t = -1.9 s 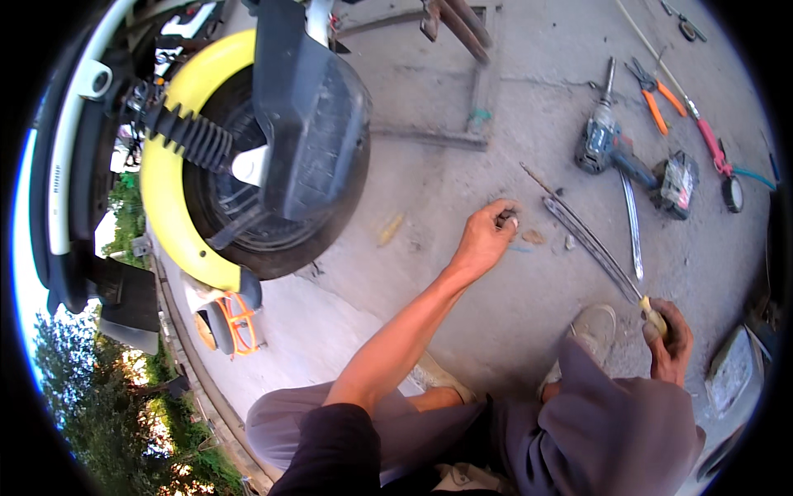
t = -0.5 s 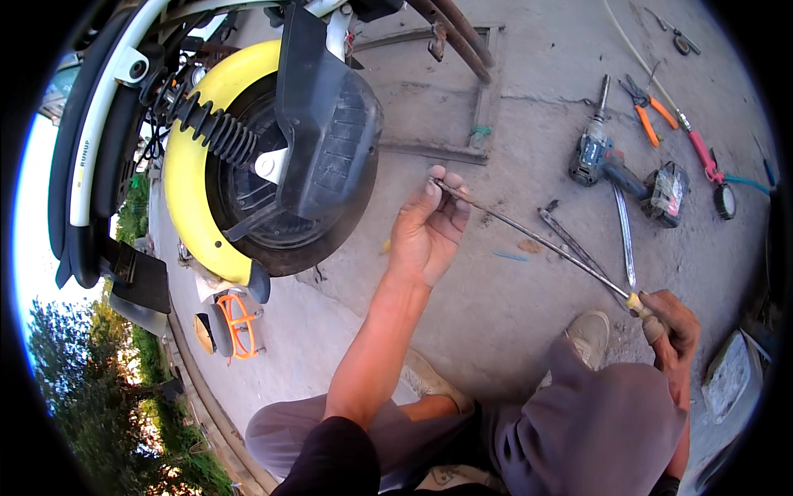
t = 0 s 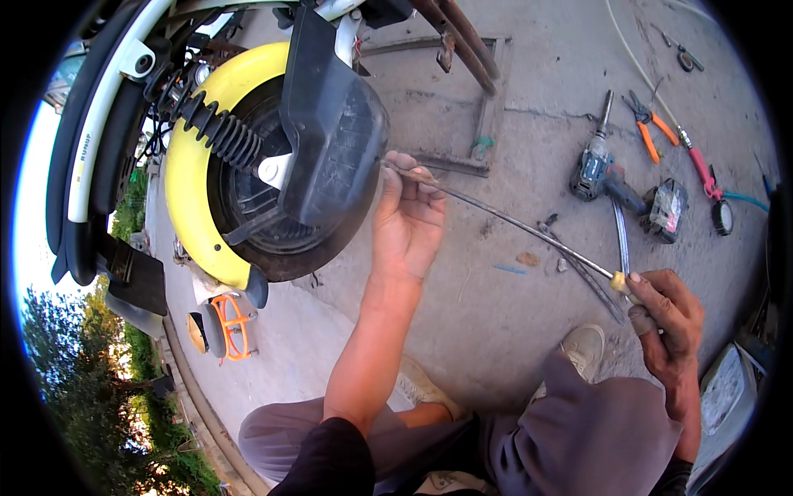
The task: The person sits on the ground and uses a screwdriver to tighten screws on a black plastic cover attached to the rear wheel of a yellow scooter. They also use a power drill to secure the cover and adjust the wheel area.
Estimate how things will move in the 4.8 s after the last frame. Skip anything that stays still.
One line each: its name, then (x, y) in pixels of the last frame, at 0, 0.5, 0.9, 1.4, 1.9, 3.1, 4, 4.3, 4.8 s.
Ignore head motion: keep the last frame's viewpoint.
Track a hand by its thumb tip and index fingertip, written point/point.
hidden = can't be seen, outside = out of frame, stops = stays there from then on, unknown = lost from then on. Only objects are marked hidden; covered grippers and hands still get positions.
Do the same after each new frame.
long screwdriver with yellow handle: (543, 237) (536, 238) (541, 236) (542, 232) (539, 231) (543, 235) (586, 161) (569, 177) (546, 237)
black plastic swingarm cover: (331, 134) (331, 134) (331, 134) (331, 134) (331, 134) (331, 134) (357, 155) (312, 86) (320, 90)
left hand: (383, 172)/(390, 156) (383, 170)/(389, 154) (384, 163)/(392, 154) (397, 163)/(411, 157) (388, 161)/(398, 154) (385, 165)/(395, 154) (347, 95)/(341, 108) (380, 99)/(395, 109) (403, 99)/(392, 112)
right hand: (634, 315)/(632, 278) (629, 317)/(628, 289) (651, 287)/(623, 295) (647, 328)/(650, 307) (662, 320)/(659, 281) (643, 329)/(650, 289) (654, 261)/(627, 248) (612, 252)/(584, 237) (562, 299)/(543, 288)

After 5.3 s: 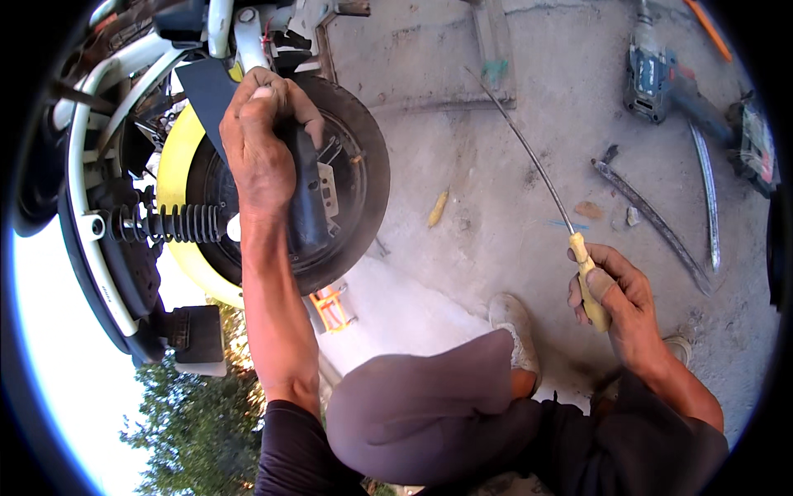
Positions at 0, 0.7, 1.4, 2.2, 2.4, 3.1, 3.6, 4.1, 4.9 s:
long screwdriver with yellow handle: (550, 188) (573, 208) (555, 202) (564, 214) stops
black plastic swingarm cover: (213, 105) (286, 170) (219, 105) (257, 189) (257, 189) (263, 191) (295, 153) (256, 166) (281, 180)
left hand: (262, 87)/(290, 108) (254, 74)/(275, 97) (301, 53)/(312, 81) (503, 229)/(499, 213) (445, 230)/(432, 208) (313, 232)/(336, 229) (408, 259)/(384, 255) (396, 268)/(345, 266) (367, 252)/(371, 228)
right hand: (594, 274)/(572, 259) (616, 282)/(593, 267) (601, 278)/(581, 261) (479, 198)/(508, 142) (293, 124)/(355, 89) (293, 85)/(332, 68) (360, 43)/(383, 51) (360, 76)/(364, 83) (299, 73)/(336, 49)

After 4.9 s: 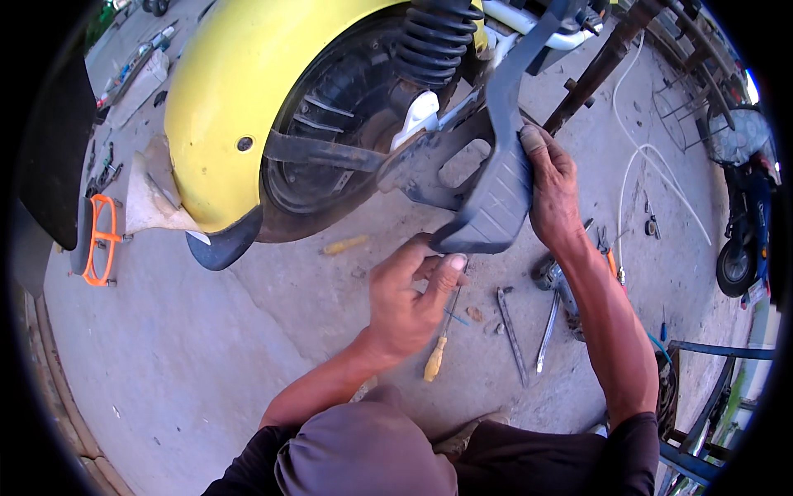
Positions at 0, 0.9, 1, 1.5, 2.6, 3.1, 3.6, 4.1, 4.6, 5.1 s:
black plastic swingarm cover: (502, 161) (475, 143) (473, 145) (474, 140) (462, 127) (473, 123) (484, 121) (474, 112) (464, 116) (461, 79)
left hand: (459, 259)/(452, 240) (420, 210)/(398, 190) (418, 209)/(398, 191) (407, 195)/(381, 165) (402, 170)/(379, 155) (399, 157)/(368, 141) (393, 154)/(338, 153) (387, 153)/(328, 149) (429, 263)/(416, 201) (440, 169)/(472, 123)
right hand: (529, 129)/(511, 126) (520, 125)/(507, 121) (519, 125)/(507, 121) (520, 128)/(507, 121) (504, 109)/(485, 109) (586, 127)/(579, 102) (533, 103)/(537, 83) (513, 119)/(522, 98) (508, 382)/(518, 364) (443, 384)/(432, 361)

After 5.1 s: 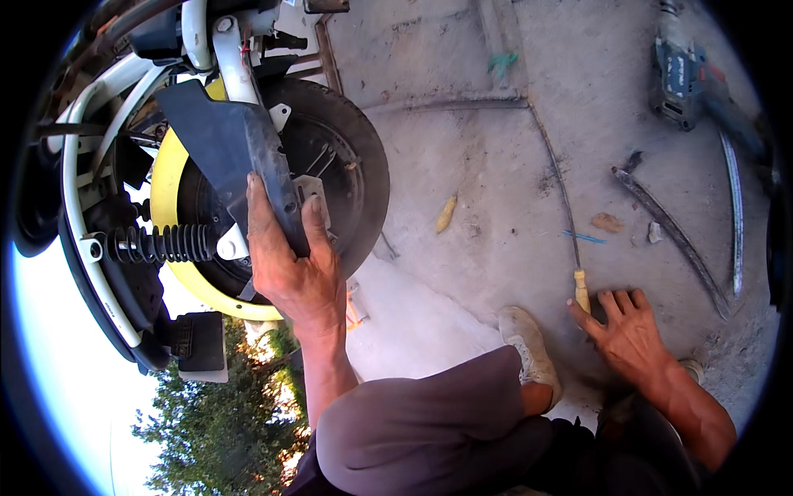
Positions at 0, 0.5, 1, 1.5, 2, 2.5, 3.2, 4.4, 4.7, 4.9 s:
long screwdriver with yellow handle: (566, 208) (571, 210) (583, 216) (581, 218) (583, 226) (578, 235) (663, 264) (593, 327) (583, 332) (583, 335)
black plastic swingarm cover: (238, 151) (235, 153) (229, 154) (230, 159) (231, 151) (236, 163) (267, 170) stops
small dark screw: hidden hidden hidden hidden hidden hidden (513, 223) (417, 238) (416, 231) (416, 230)
left hand: (309, 202)/(257, 178) (303, 200)/(259, 178) (300, 213)/(258, 174) (306, 196)/(259, 167) (321, 201)/(258, 154) (309, 208)/(259, 139) (512, 230)/(509, 221) (402, 244)/(414, 225) (403, 239)/(412, 222) (404, 236)/(410, 222)
right hand: (601, 329)/(579, 302) (597, 323)/(584, 299) (606, 319)/(601, 303) (607, 316)/(604, 305) (609, 337)/(605, 307) (619, 335)/(616, 285) (698, 378)/(712, 339) (674, 428)/(689, 392) (664, 415)/(669, 416) (661, 422)/(675, 407)

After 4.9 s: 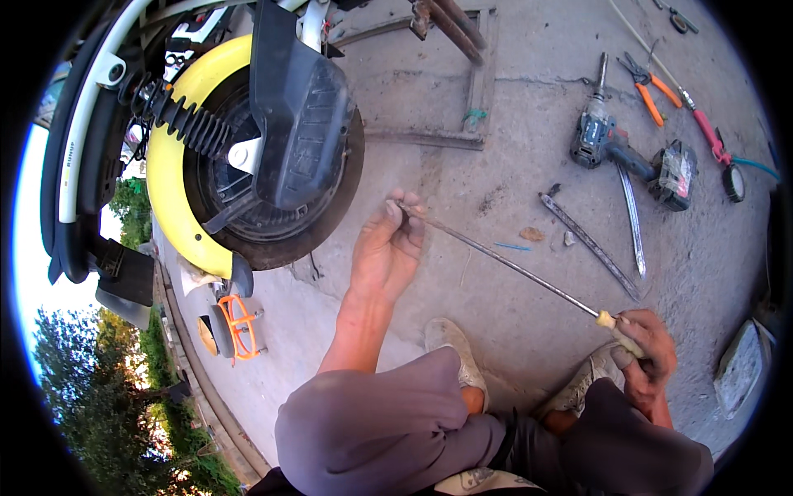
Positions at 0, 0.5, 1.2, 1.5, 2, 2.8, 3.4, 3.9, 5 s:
long screwdriver with yellow handle: (533, 277) (534, 241) (533, 208) (515, 226) (537, 209) (507, 222) (568, 208) (568, 191) (556, 200)
black plastic swingarm cover: (297, 115) (297, 115) (297, 115) (297, 115) (297, 115) (283, 95) (295, 88) (297, 94) (298, 87)
small dark screw: (398, 203) (377, 177) (343, 134) (343, 134) (343, 134) (342, 132) hidden hidden hidden
left hand: (387, 206)/(395, 196) (369, 159)/(380, 147) (344, 143)/(350, 126) (347, 145)/(354, 128) (344, 133)/(353, 125) (360, 154)/(328, 91) (355, 138)/(348, 122) (350, 142)/(351, 126) (356, 135)/(357, 121)
right hand: (612, 352)/(622, 323) (623, 333)/(634, 295) (627, 293)/(632, 255) (631, 311)/(624, 292) (651, 287)/(650, 247) (622, 310)/(613, 275) (675, 319)/(671, 241) (679, 289)/(670, 216) (687, 293)/(673, 238)

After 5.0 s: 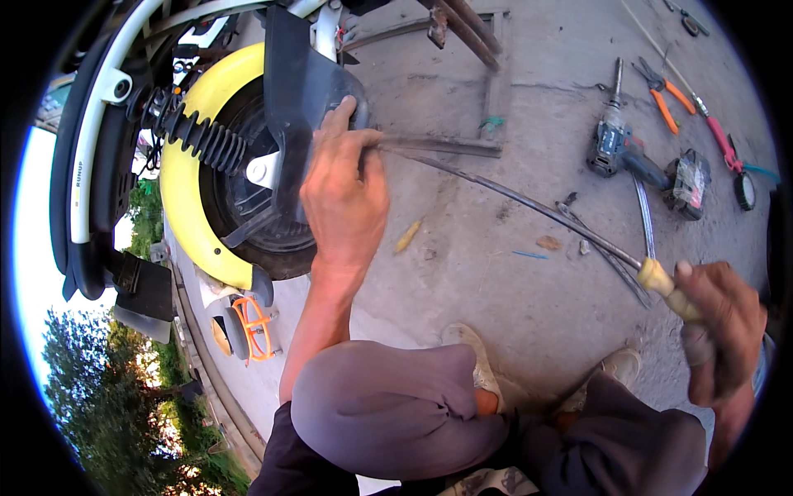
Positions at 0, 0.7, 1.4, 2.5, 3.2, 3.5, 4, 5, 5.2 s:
long screwdriver with yellow handle: (567, 223) (574, 200) (570, 209) (603, 216) (543, 258) (530, 256) (525, 275) (511, 266) (514, 267)
black plastic swingarm cover: (306, 105) (295, 110) (293, 120) (332, 96) (346, 53) (344, 54) (341, 81) stops
left hand: (367, 154)/(369, 141) (361, 162)/(362, 144) (362, 161)/(357, 145) (313, 165)/(303, 154) (366, 79)/(361, 83) (369, 73)/(361, 78) (381, 77)/(371, 79) (342, 194)/(350, 179) (343, 199)/(354, 186)
right hand: (689, 312)/(677, 261) (712, 277)/(710, 209) (710, 306)/(709, 248) (691, 261)/(673, 257) (633, 265)/(616, 276) (623, 267)/(607, 277) (605, 287)/(590, 293) (640, 315)/(621, 298) (639, 315)/(621, 298)

